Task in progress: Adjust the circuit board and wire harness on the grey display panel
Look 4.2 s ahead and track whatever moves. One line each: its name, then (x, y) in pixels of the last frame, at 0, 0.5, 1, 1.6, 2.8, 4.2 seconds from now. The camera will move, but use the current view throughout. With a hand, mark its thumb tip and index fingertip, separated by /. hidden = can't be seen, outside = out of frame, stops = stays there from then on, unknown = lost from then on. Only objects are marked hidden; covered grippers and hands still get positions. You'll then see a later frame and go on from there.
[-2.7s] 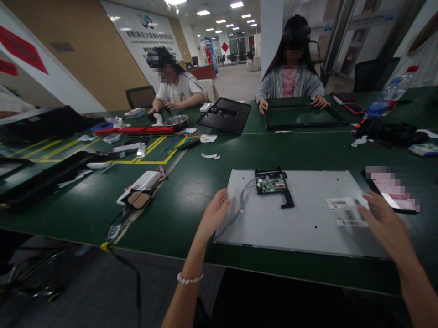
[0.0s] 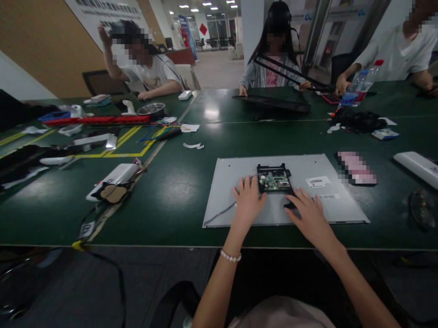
left hand: (262, 194)/(257, 177) (268, 198)/(263, 182) (269, 198)/(264, 184) (269, 198)/(264, 184) (206, 151)/(203, 144) (231, 171)/(232, 171)
right hand: (288, 210)/(285, 199) (298, 212)/(295, 195) (296, 194)/(295, 175) (296, 191)/(292, 172) (321, 190)/(323, 176) (320, 190)/(320, 177)

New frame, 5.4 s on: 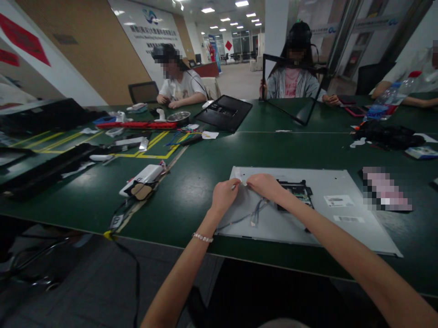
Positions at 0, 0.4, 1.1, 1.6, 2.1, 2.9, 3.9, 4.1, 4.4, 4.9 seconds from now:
long white tape strip: (237, 178) (238, 179) (241, 177) (241, 177) (241, 177) (241, 180) (265, 200) stops
short white tape piece: (244, 184) (295, 174) (293, 178) (291, 178) (296, 178) stops
left hand: (237, 185)/(241, 183) (241, 184)/(243, 184) (287, 210)/(289, 176) (287, 210)/(288, 176) (285, 198)/(283, 165) (239, 176)/(243, 172) (254, 191)/(258, 187) (255, 195)/(259, 189) (254, 202)/(258, 188) (252, 213)/(256, 194)
right hand: (250, 184)/(250, 187) (297, 175)/(292, 174) (298, 181)/(294, 182) (299, 180)/(294, 181) (300, 181)/(295, 179) (308, 178)/(301, 176) (280, 211)/(267, 203) (275, 212)/(264, 209) (271, 213)/(266, 213) (273, 210)/(267, 210)

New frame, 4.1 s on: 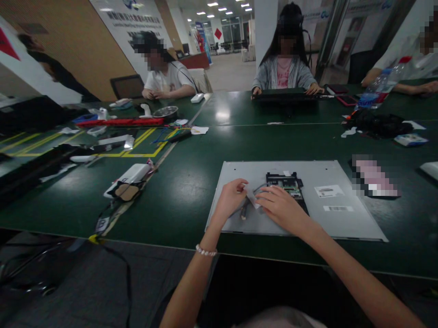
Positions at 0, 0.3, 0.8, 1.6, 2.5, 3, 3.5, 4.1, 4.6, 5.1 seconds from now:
grey display panel: (287, 197) (287, 197) (287, 197) (287, 197) (287, 197) (287, 197) (287, 197) (283, 198) (259, 196) (251, 192)
left hand: (245, 191)/(249, 185) (244, 199)/(247, 185) (243, 210)/(246, 190) (243, 212)/(255, 202) (249, 204)/(252, 193) (251, 204)/(251, 194) (243, 208)/(248, 203) (302, 235)/(311, 224) (315, 243)/(312, 221) (312, 245)/(311, 222)
right hand: (265, 208)/(254, 206) (262, 209)/(256, 210) (263, 206)/(257, 206) (262, 211)/(255, 210) (252, 240)/(251, 213) (254, 239)/(249, 217) unknown

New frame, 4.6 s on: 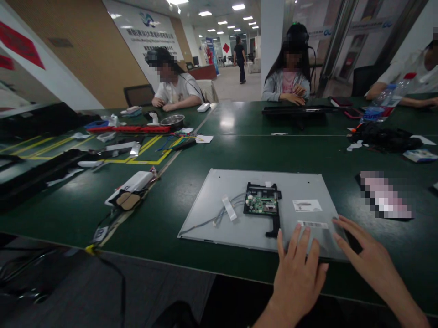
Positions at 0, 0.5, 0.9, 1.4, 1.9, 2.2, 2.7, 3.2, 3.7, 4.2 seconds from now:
grey display panel: (264, 210) (255, 205) (236, 202) (224, 196) (211, 194) stops
circuit board in black bracket with wires: (261, 201) (261, 201) (261, 201) (261, 201) (208, 189) (207, 187) (202, 185) (197, 173) stops
long white tape strip: (229, 209) (229, 209) (229, 209) (229, 209) (229, 209) (229, 209) (229, 209) (229, 209) (174, 176) (173, 165)
left hand: (324, 268)/(320, 243) (321, 270)/(320, 244) (316, 268)/(318, 243) (295, 256)/(303, 239) (223, 205)/(221, 191) (216, 202)/(219, 190) (209, 199)/(212, 186) (207, 178)/(207, 172) (183, 181)/(181, 172) (174, 169)/(172, 171)
right hand: (337, 237)/(334, 221) (316, 242)/(307, 216) (289, 235)/(279, 213) (265, 229)/(261, 207) (251, 225)/(250, 204) (251, 225)/(250, 204) (246, 222)/(245, 202) unknown

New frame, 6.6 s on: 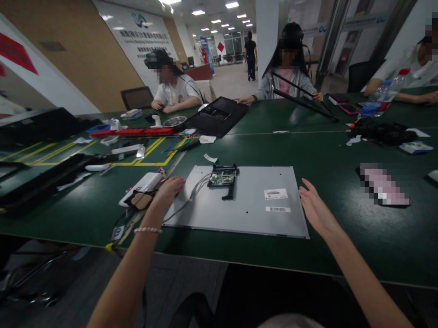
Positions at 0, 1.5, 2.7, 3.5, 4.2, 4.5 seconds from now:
grey display panel: (237, 199) (279, 201) (300, 199) stops
circuit board in black bracket with wires: (222, 178) (222, 178) (222, 178) (272, 183) (287, 192) (289, 194)
left hand: (184, 178)/(184, 179) (216, 185)/(218, 182) (251, 193)/(245, 178) (264, 197)/(264, 168) (278, 209)/(277, 175) (280, 211)/(278, 176)
right hand: (301, 189)/(304, 178) (343, 197)/(346, 185) (330, 195)/(330, 182) (283, 193)/(276, 165) (298, 204)/(293, 175) (301, 205)/(295, 178)

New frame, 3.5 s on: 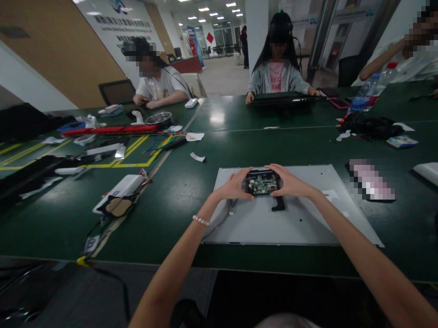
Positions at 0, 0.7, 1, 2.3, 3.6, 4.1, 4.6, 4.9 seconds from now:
circuit board in black bracket with wires: (263, 183) (277, 192) (279, 194) (283, 196) stops
long white tape strip: (198, 158) (198, 158) (198, 158) (217, 160) (239, 188) stops
short white tape piece: hidden hidden hidden hidden (243, 181) (286, 173) (286, 178) (284, 178)
left hand: (253, 199)/(253, 168) (268, 211)/(267, 176) (270, 213)/(268, 176) (216, 164)/(219, 165) (241, 207)/(240, 192) (254, 207)/(251, 186) (276, 211)/(280, 193) (276, 211)/(281, 193)
right hand: (273, 195)/(266, 165) (288, 205)/(283, 175) (291, 206)/(285, 178) (296, 208)/(291, 178) (243, 197)/(238, 190) (289, 176)/(283, 176) (294, 180)/(284, 179) (291, 180)/(285, 181)

